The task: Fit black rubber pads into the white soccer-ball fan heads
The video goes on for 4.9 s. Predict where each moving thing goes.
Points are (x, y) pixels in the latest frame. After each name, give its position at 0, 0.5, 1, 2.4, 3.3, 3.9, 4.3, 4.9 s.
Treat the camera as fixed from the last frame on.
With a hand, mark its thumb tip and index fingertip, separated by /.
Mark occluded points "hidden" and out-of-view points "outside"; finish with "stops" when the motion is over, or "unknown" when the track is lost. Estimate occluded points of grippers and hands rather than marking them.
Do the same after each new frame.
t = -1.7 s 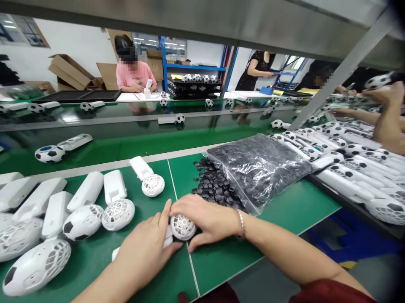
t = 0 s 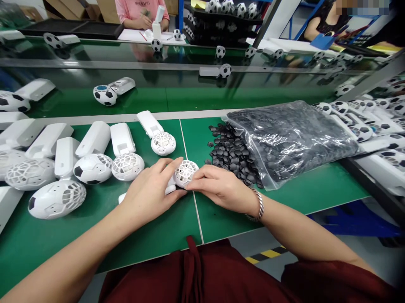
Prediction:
white soccer-ball fan: (175, 178) (174, 180) (175, 178) (175, 190) (177, 191) (188, 204) (194, 202) (184, 188)
left hand: (184, 188)/(183, 160) (189, 187)/(182, 160) (189, 185)/(183, 160) (175, 190)/(191, 171) (204, 203)/(196, 179) (204, 238)/(215, 205) (196, 244)/(212, 219) (191, 224)/(201, 197)
right hand: (196, 188)/(187, 189) (193, 188)/(189, 186) (191, 185)/(187, 158) (212, 174)/(205, 173) (204, 201)/(209, 191) (209, 167)/(207, 163) (211, 163)/(209, 162) (213, 179)/(209, 179)

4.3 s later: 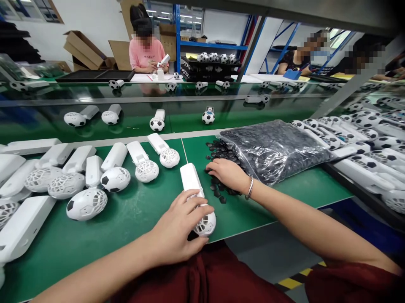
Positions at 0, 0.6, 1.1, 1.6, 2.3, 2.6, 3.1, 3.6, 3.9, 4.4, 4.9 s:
white soccer-ball fan: (197, 202) (188, 191) (189, 191) (190, 189) (190, 193) (182, 194) (174, 196) (175, 196) (175, 196) (210, 90) (248, 112)
white soccer-ball fan: (81, 116) (81, 116) (81, 116) (81, 116) (81, 116) (81, 116) (81, 116) (81, 116) (81, 116) (81, 116) (188, 99)
white soccer-ball fan: (111, 114) (111, 114) (111, 114) (111, 114) (111, 114) (111, 114) (111, 114) (111, 114) (111, 114) (111, 114) (204, 98)
left hand: (201, 237)/(213, 214) (196, 221)/(203, 197) (196, 221)/(203, 196) (193, 216)/(202, 196) (188, 219)/(192, 196) (174, 217)/(183, 196) (167, 219)/(176, 193) (173, 211)/(177, 197) (173, 211)/(176, 194) (168, 121)/(162, 106) (181, 118)/(178, 108)
right hand: (210, 173)/(209, 172) (211, 183)/(209, 184) (196, 219)/(200, 217) (192, 219)/(200, 207) (225, 202)/(219, 199) (217, 202)/(211, 200) (180, 212)/(178, 214) (173, 212)/(175, 199) (184, 210)/(174, 181) (208, 117)/(212, 114) (193, 115)/(195, 109)

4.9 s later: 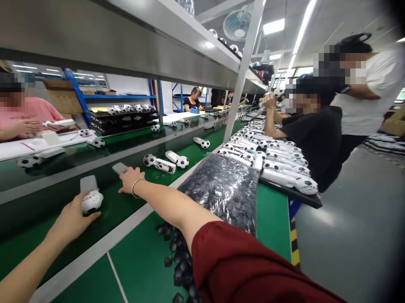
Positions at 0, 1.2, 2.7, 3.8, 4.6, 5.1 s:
white soccer-ball fan: (125, 174) (232, 174) stops
right hand: (120, 190)/(121, 178) outside/(191, 301) outside outside outside outside

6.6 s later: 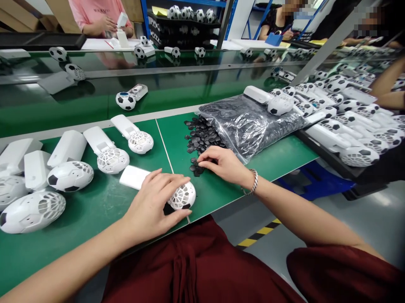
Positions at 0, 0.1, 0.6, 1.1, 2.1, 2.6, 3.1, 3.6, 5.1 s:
white soccer-ball fan: (166, 189) (169, 186) (164, 188) (160, 185) (165, 177) (157, 179) (144, 177) (141, 176) (184, 84)
white soccer-ball fan: (134, 135) (134, 135) (134, 135) (134, 135) (134, 135) (134, 135) (134, 135) (134, 135) (166, 138)
left hand: (187, 210)/(189, 181) (183, 213)/(193, 188) (165, 220)/(192, 198) (168, 212)/(178, 181) (176, 204)/(180, 186) (164, 203)/(169, 179) (149, 196)/(157, 172) (156, 190)/(157, 175) (161, 147)/(158, 143)
right hand: (198, 166)/(196, 166) (197, 168)/(194, 168) (192, 169)/(192, 166) (190, 172)/(188, 173) (178, 202)/(182, 194) (192, 160)/(190, 161) (163, 187)/(163, 188) (156, 188)/(161, 184) (194, 126)/(192, 123)

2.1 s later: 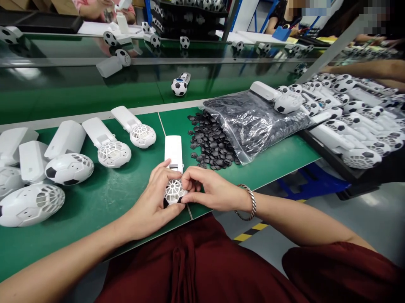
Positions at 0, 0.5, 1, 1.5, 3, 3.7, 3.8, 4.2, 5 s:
white soccer-ball fan: (174, 173) (165, 175) (150, 173) (150, 172) (251, 73) stops
white soccer-ball fan: (135, 128) (135, 128) (135, 128) (135, 128) (172, 131) (166, 169) (165, 168) stops
left hand: (180, 201)/(184, 182) (167, 199)/(173, 175) (152, 192)/(160, 167) (159, 186)/(161, 170) (166, 141)/(163, 137) (167, 178)/(171, 148) (173, 179)/(173, 146) (178, 175)/(175, 149) (179, 171)/(177, 151)
right hand: (182, 199)/(187, 190) (196, 156)/(193, 156) (167, 183)/(167, 184) (160, 184)/(165, 180) (200, 120)/(198, 117) (191, 149)/(189, 150) (188, 163)/(186, 164) (179, 173)/(182, 169) (180, 169)/(179, 153)

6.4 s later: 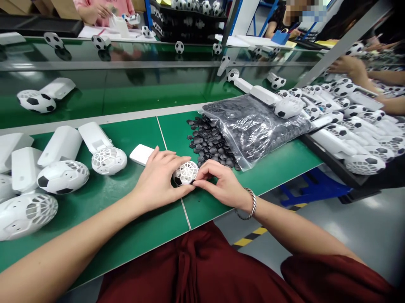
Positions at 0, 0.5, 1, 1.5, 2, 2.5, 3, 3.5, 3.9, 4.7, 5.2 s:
white soccer-ball fan: (172, 167) (172, 165) (165, 161) (161, 162) (161, 162) (163, 161) (159, 160) (149, 164) (149, 162) (145, 76) (140, 83)
white soccer-ball fan: hidden hidden hidden (22, 83) (22, 83) (22, 83) (22, 83) (22, 83) (22, 83) (89, 77) (118, 82)
left hand: (194, 187)/(191, 160) (190, 192)/(190, 164) (178, 190)/(184, 165) (172, 188)/(181, 164) (178, 186)/(180, 167) (176, 190)/(180, 171) (163, 186)/(168, 164) (148, 183)/(155, 161) (153, 178)/(155, 164) (107, 101)/(104, 81) (130, 98)/(133, 83)
right hand: (195, 183)/(198, 182) (207, 171)/(206, 170) (196, 175)/(197, 174) (192, 173)/(189, 174) (178, 181)/(183, 179) (199, 164)/(203, 164) (204, 172)/(199, 171) (163, 175)/(164, 175) (152, 179)/(159, 172) (149, 98)/(159, 99) (176, 97)/(176, 86)

